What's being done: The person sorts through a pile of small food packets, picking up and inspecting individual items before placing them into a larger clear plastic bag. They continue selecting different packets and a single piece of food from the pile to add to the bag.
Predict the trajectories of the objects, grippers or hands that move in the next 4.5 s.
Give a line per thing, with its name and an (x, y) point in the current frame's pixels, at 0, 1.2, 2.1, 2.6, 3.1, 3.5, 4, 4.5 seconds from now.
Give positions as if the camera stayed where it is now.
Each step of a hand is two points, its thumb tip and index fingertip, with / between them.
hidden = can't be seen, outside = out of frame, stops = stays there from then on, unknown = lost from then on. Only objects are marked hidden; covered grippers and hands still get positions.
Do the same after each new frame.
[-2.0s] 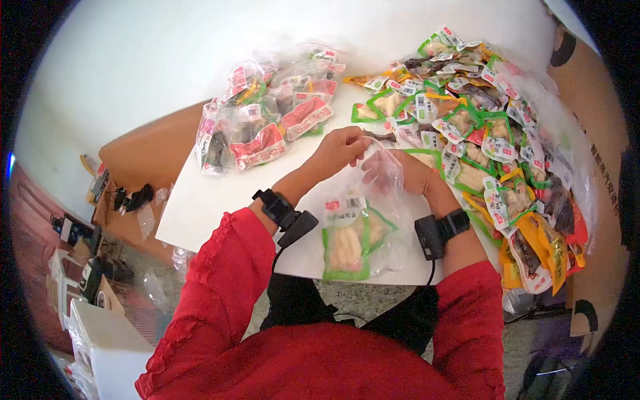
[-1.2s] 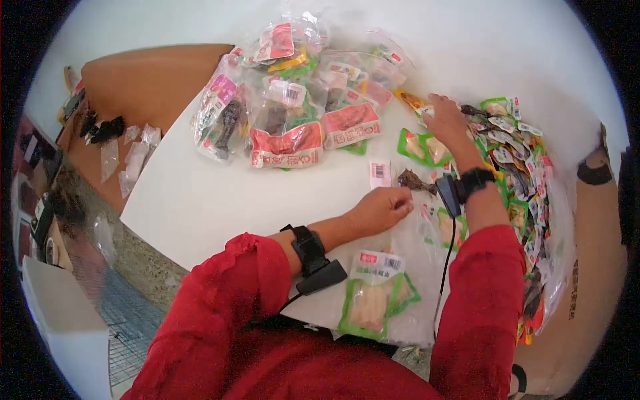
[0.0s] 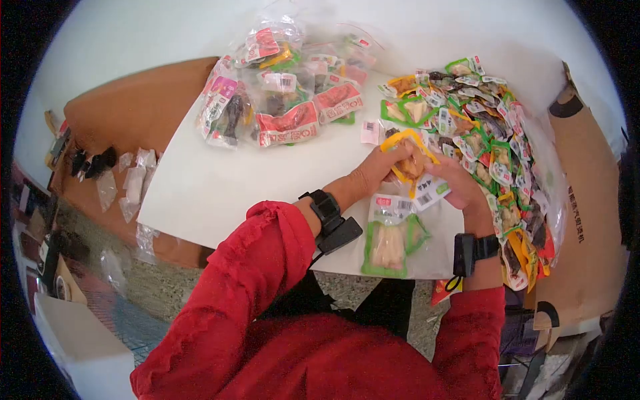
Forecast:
yellow-edged chicken wing packet: (416, 167) (406, 161) (395, 157) stops
right hand: (431, 162)/(419, 153) (431, 145)/(424, 144) (413, 153)/(414, 154) (412, 154)/(413, 155) (412, 153)/(415, 154) stops

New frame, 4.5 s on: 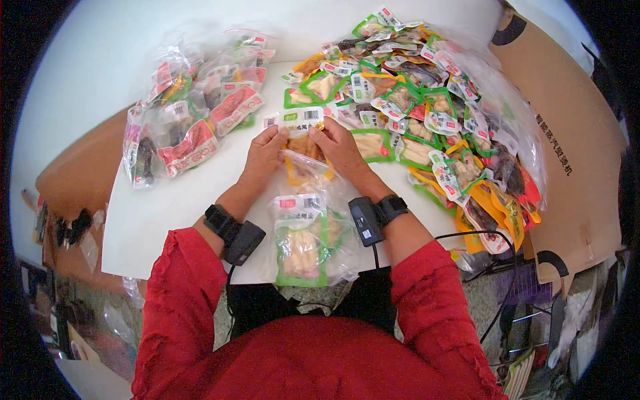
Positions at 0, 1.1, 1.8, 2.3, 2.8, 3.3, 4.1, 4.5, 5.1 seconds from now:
yellow-edged chicken wing packet: (305, 146) (305, 149) (305, 148) (303, 147) (305, 147) (305, 148) (304, 148) (306, 148) (325, 137)
left hand: (287, 130)/(293, 133) (282, 126)/(290, 131) (280, 128)/(287, 131) (279, 126)/(282, 129) (280, 126)/(285, 129) (281, 125)/(287, 130) (280, 127)/(286, 128) (280, 126)/(286, 127) (310, 154)/(317, 146)
right hand: (312, 132)/(320, 137) (314, 131)/(319, 137) (313, 128)/(303, 128) (313, 127)/(308, 133) (318, 123)/(311, 130) (321, 120)/(312, 129) (319, 121)/(309, 126) (324, 121)/(315, 125) (347, 111)/(336, 118)

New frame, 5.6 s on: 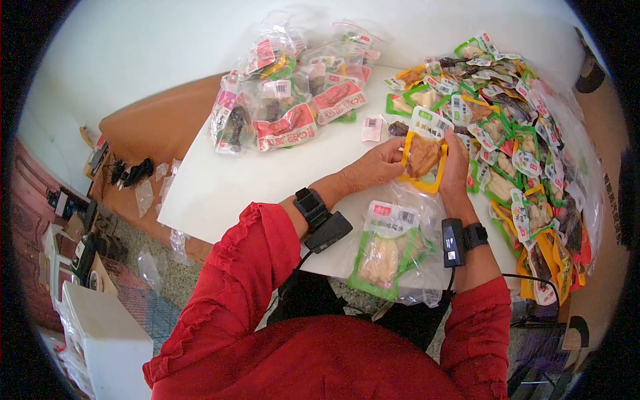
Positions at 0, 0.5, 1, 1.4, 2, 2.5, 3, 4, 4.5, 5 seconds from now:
left hand: (409, 169)/(419, 148) (410, 172)/(418, 165) (410, 162)/(417, 165) (409, 161)/(416, 164) (410, 157)/(416, 165) (410, 154)/(416, 164) (410, 153)/(414, 162) stops

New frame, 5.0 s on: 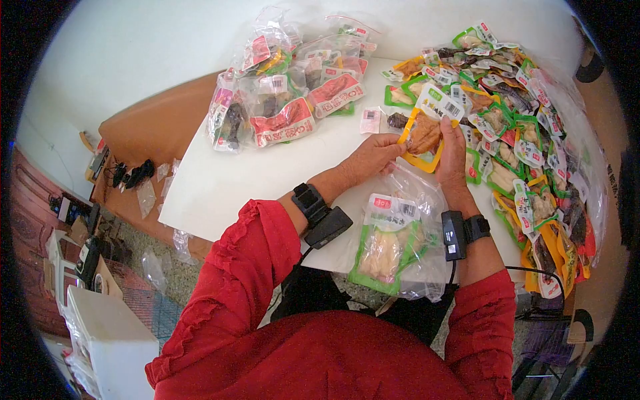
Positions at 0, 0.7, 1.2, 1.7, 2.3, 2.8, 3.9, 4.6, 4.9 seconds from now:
yellow-edged chicken wing packet: (429, 129) (428, 128) (422, 124) (413, 128) stops
left hand: (406, 145)/(411, 152) (406, 146)/(412, 151) (398, 141)/(404, 142) (391, 129)/(399, 139) (384, 116)/(403, 124) (394, 138)/(398, 131) (392, 145)/(398, 127) stops
right hand: (448, 117)/(440, 123) (447, 118)/(439, 121) (444, 118)/(434, 113) (433, 125)/(417, 108) (433, 122)/(432, 114) (433, 123)/(435, 114) (433, 130)/(433, 113) stops

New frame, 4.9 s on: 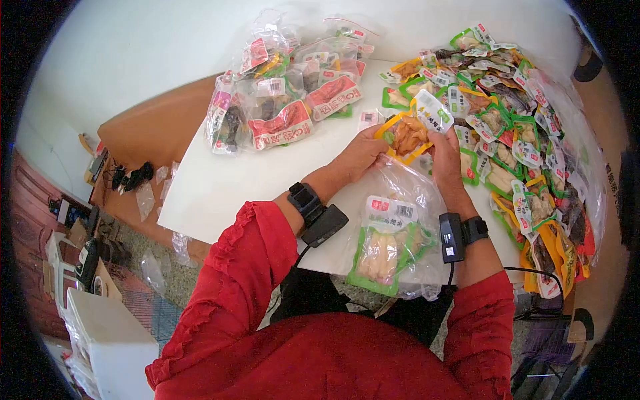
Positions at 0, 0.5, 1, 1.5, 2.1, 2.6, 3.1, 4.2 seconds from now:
clear plastic bag with green packets: (395, 228) (395, 228) (395, 228) (396, 217) (393, 212) (391, 209) (400, 224) (395, 209)
yellow-edged chicken wing packet: (413, 129) (413, 129) (412, 129) (430, 122) (402, 169) (383, 183) (416, 244) (406, 234)
dark duck leg packet with red and white label: (371, 119) (371, 119) (371, 119) (371, 119) (371, 119) (371, 119) (371, 119) (401, 122)
left hand: (390, 147)/(396, 128) (390, 147)/(396, 130) (390, 147)/(397, 130) (388, 125)/(387, 108) (387, 131)/(381, 134) (385, 128)/(383, 133) (392, 146)/(389, 148) (382, 128)/(387, 140)
right hand: (431, 131)/(429, 116) (431, 131)/(429, 116) (431, 131)/(428, 115) (449, 125)/(448, 113) (415, 141)/(404, 129) (409, 145)/(396, 140) (417, 159)/(406, 165) (431, 124)/(433, 123)

